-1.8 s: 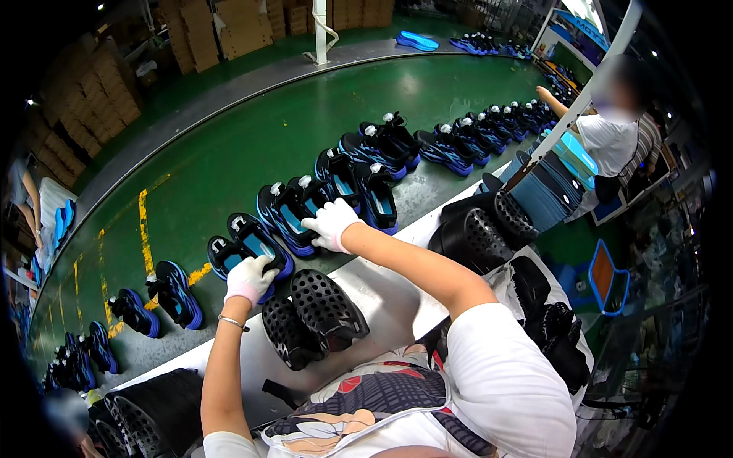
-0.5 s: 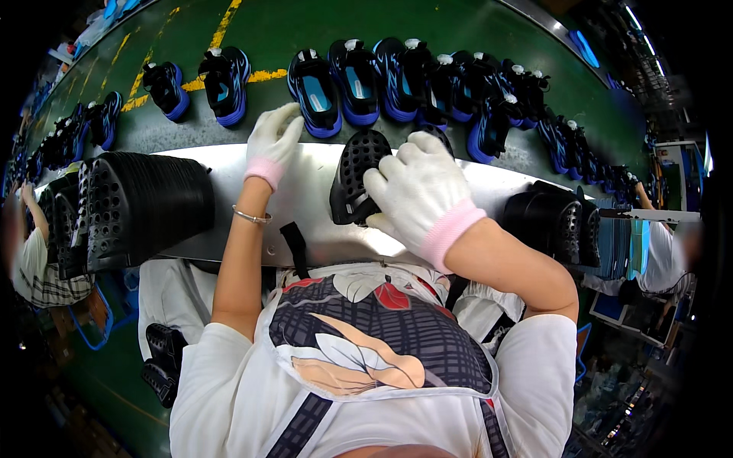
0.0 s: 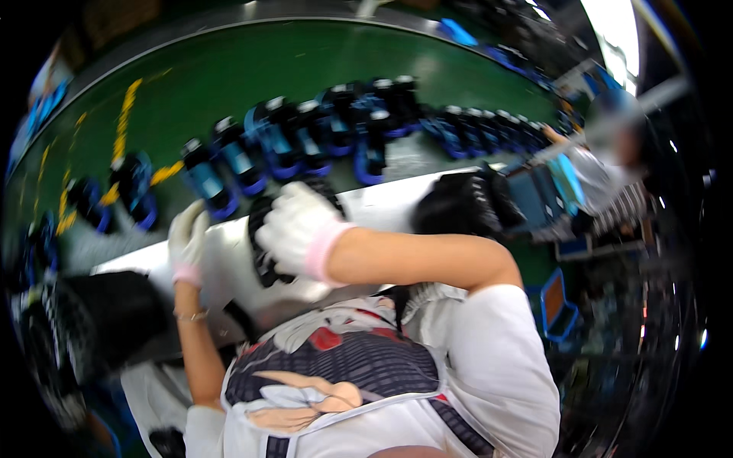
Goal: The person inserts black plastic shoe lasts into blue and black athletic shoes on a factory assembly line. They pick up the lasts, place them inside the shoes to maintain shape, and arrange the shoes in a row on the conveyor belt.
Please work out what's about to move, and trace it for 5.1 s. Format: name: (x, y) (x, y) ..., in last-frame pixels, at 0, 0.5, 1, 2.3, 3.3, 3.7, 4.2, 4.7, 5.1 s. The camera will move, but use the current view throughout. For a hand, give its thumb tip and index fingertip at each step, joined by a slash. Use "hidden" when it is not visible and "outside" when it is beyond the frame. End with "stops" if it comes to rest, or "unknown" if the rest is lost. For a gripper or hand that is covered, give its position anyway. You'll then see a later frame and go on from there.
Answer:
black and blue athletic shoe: (208, 180) (208, 180) (208, 180) (188, 173) (183, 176) (180, 173) (156, 184) stops
black perforated plastic shoe last: (270, 235) (261, 244) (258, 225) (221, 162) (214, 173) hidden hidden hidden hidden
black perforated plastic shoe last: (321, 200) (321, 200) (321, 200) (321, 200) (321, 200) (321, 200) (343, 207) (350, 206) (251, 146)
left hand: (202, 217)/(200, 205) (210, 215)/(209, 205) (175, 177)/(227, 164) (235, 197)/(228, 198) (230, 200)/(223, 209) (215, 197)/(207, 200) (198, 184)/(185, 173) (220, 188)/(209, 176) (181, 151)/(247, 138)
right hand: (287, 262)/(292, 243) (293, 265)/(298, 244) (262, 245)/(248, 211) (212, 176)/(218, 173) (212, 179)/(209, 177) (205, 176)/(212, 170) (353, 242)/(353, 216) (363, 243)/(358, 217) (304, 203)/(308, 178)

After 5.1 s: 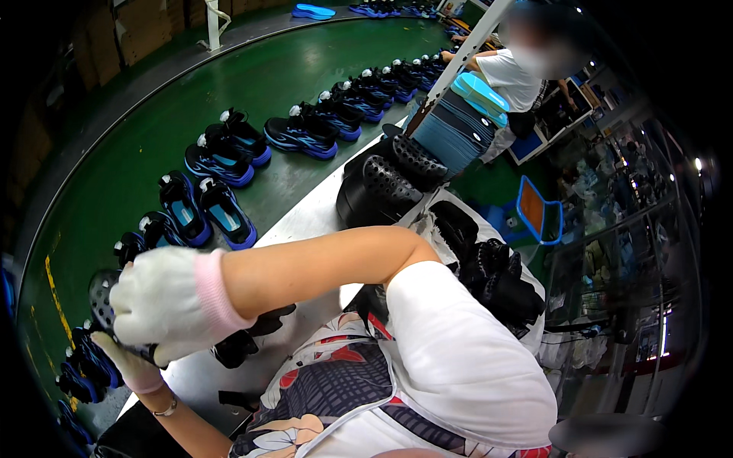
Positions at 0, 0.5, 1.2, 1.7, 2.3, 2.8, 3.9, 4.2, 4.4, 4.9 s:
black and blue athletic shoe: hidden hidden hidden (128, 300) (122, 296) (114, 291) (116, 305) stops
black and blue athletic shoe: (131, 250) (131, 250) (131, 250) (131, 250) (131, 250) (131, 250) (131, 250) (123, 274) (126, 263) (146, 269)
black and blue athletic shoe: (160, 234) (160, 234) (160, 234) (160, 234) (160, 234) (160, 234) (160, 234) (160, 234) (160, 234) (176, 247)
black perforated plastic shoe last: (118, 309) (118, 295) (129, 286) (145, 276) (129, 289) hidden hidden hidden hidden hidden
left hand: (92, 334)/(121, 289) (111, 308)/(109, 276) (123, 297)/(129, 280) (155, 304)/(146, 307) (165, 299)/(155, 299) (162, 298)/(158, 303) (147, 285)/(134, 279) (156, 281)/(141, 277) (155, 263)/(136, 259) (171, 263)/(161, 260)
right hand: (167, 346)/(156, 323) (162, 311)/(164, 274) (157, 286)/(170, 268) (155, 269)/(171, 250) (130, 290)/(136, 277) (140, 303)/(137, 301) (272, 219)/(276, 214) (324, 261)/(330, 262) (332, 268)/(335, 269) (334, 272)/(336, 274)

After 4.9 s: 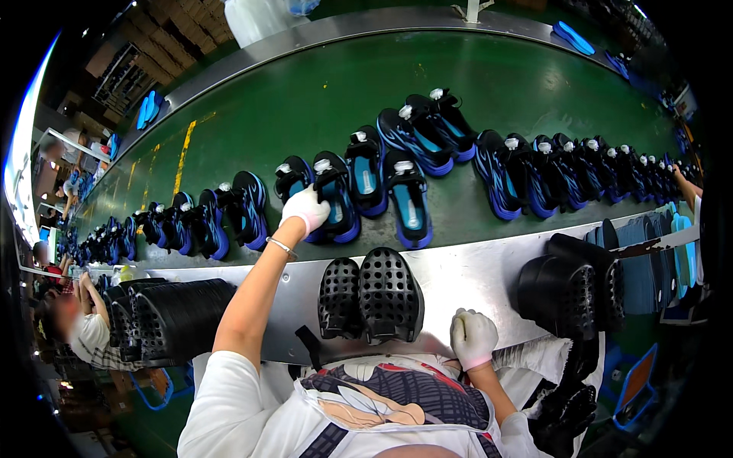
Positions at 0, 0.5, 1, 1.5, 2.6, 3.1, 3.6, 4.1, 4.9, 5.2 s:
black and blue athletic shoe: (295, 192) (311, 190) (309, 187) (300, 186) (296, 187) (305, 190) (304, 200) (295, 204) stops
black and blue athletic shoe: (336, 197) (353, 195) (353, 195) (346, 194) (340, 194) (349, 197) (337, 194) stops
black perforated plastic shoe last: (388, 293) (388, 293) (388, 293) (388, 293) (388, 293) (388, 293) (388, 293) (403, 288) (399, 286) (301, 226)
left hand: (324, 203)/(316, 192) (356, 196)/(336, 195) (351, 196)/(331, 192) (341, 194)/(325, 184) (326, 205)/(309, 182) (348, 227)/(339, 212) (339, 229)/(335, 199) (321, 245)/(311, 223) (309, 229)/(299, 208) (252, 227)/(311, 207)
right hand: (458, 320)/(458, 322) (461, 314)/(460, 314) (460, 315)/(460, 317) (458, 315)/(460, 318) (459, 313)/(461, 312) (461, 314)/(463, 317) (483, 303)/(480, 299) (423, 324)/(432, 295) (418, 323)/(432, 296) (342, 308)/(345, 280)

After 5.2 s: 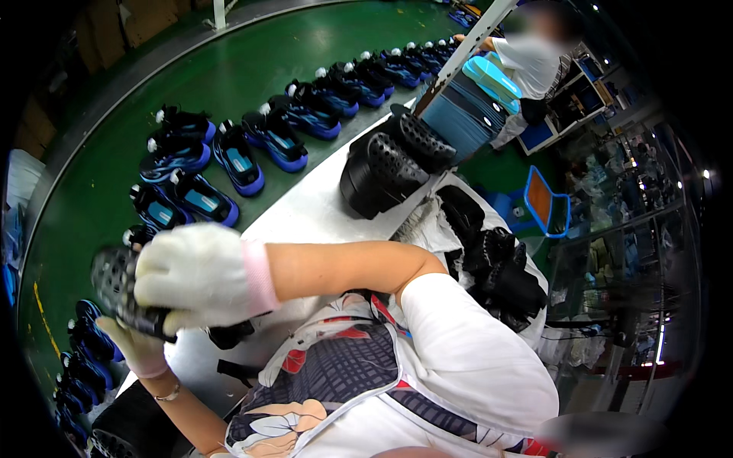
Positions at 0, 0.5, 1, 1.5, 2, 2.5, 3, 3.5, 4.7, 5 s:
black and blue athletic shoe: (126, 281) (126, 281) (126, 281) (121, 285) (111, 306) stops
black and blue athletic shoe: (140, 237) (140, 237) (140, 237) (140, 237) (140, 237) (143, 248) (144, 253) (142, 265) (92, 330) (92, 330)
black perforated plastic shoe last: (128, 289) (115, 316) (152, 291) (131, 274) (169, 245) (149, 250) hidden hidden hidden hidden
black perforated plastic shoe last: (229, 333) (229, 333) (229, 333) (229, 333) (229, 333) (229, 333) (229, 333) (229, 333) (138, 319) (131, 316)
left hand: (100, 316)/(125, 268) (127, 319)/(126, 301) (145, 303)/(152, 294) (165, 279)/(154, 271) (151, 283)/(139, 279) (181, 263)/(176, 262) (188, 268)/(187, 271) (168, 268)/(160, 263) (111, 321)/(120, 296) (112, 317)/(123, 306)
right hand: (178, 322)/(159, 295) (154, 325)/(155, 292) (150, 315)/(159, 285) (126, 277)/(141, 250) (160, 240)/(180, 219) (143, 253)/(157, 237) (159, 260)/(153, 257) (172, 294)/(178, 277) (147, 335)/(142, 301) (135, 323)/(140, 295)

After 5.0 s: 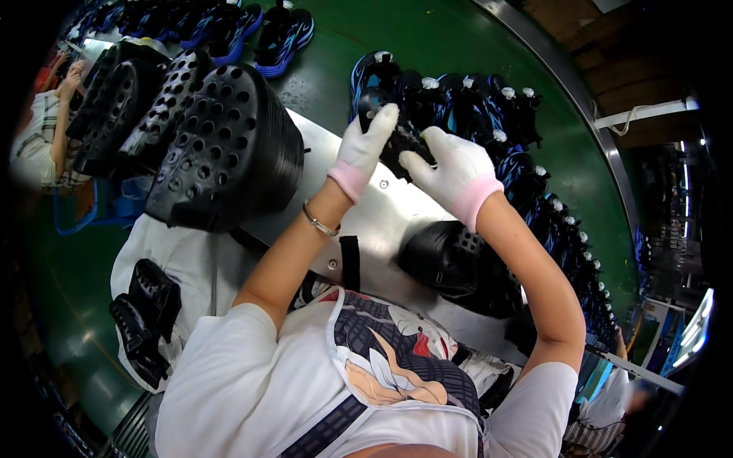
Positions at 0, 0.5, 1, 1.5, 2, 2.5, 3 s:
black and blue athletic shoe: (373, 86) (373, 88) (365, 84) (355, 74) (358, 73) (352, 74) (362, 70)
black and blue athletic shoe: (419, 101) (419, 101) (419, 101) (419, 101) (419, 101) (419, 101) (439, 116)
black perforated plastic shoe last: (395, 137) (381, 87) hidden hidden hidden hidden hidden
left hand: (389, 109)/(397, 120) (384, 131)/(383, 117) (378, 130)/(376, 130) (370, 128)/(363, 129) (365, 127)/(354, 128) (359, 120)/(349, 115) (406, 125)/(396, 97)
right hand: (408, 157)/(433, 156) (398, 94)/(421, 96) (386, 102)/(389, 101) (361, 97)/(358, 91) (354, 97)/(349, 91) (352, 89)/(346, 80) (576, 218)/(575, 214)

